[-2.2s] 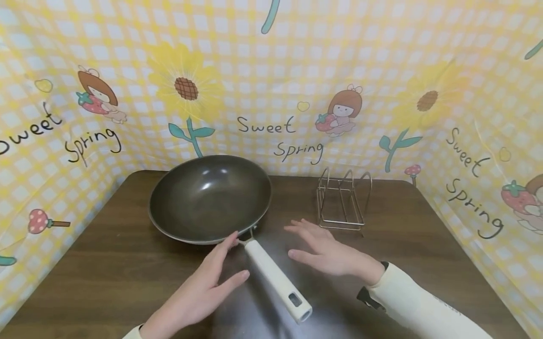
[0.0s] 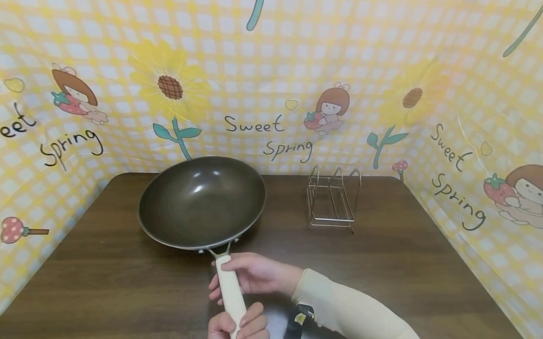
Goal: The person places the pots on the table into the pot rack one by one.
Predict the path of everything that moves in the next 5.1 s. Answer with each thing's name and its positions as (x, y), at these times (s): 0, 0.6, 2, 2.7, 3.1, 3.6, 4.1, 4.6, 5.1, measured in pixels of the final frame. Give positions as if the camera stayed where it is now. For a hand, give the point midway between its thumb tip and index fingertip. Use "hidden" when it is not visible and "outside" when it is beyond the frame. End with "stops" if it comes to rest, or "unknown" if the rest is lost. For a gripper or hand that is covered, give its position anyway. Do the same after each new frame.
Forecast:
white wok with dark interior: (204, 206) (206, 207) (262, 106) (310, 94) (333, 95) (373, 99) (345, 101) (367, 110) (373, 115)
left hand: (229, 321) (232, 318) (278, 303) (294, 283) (304, 279) (314, 285) (326, 286) (344, 288) (359, 298)
right hand: (211, 267) (209, 269) (256, 227) (278, 210) (291, 207) (307, 197) (310, 197) (328, 195) (337, 204)

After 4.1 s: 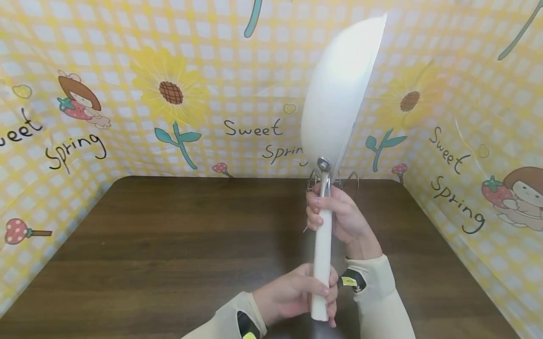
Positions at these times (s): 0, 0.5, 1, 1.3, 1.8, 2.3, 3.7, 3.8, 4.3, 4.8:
white wok with dark interior: (339, 104) (361, 112) (367, 117) (362, 119) (352, 128) (351, 131) (358, 154) (357, 155) (353, 162) (353, 166)
left hand: (320, 287) (338, 289) (354, 299) (352, 299) (347, 289) (341, 271) (342, 283) (343, 284) (342, 289) (342, 289)
right hand: (305, 198) (323, 196) (332, 205) (329, 208) (325, 208) (324, 211) (327, 227) (327, 228) (325, 234) (326, 237)

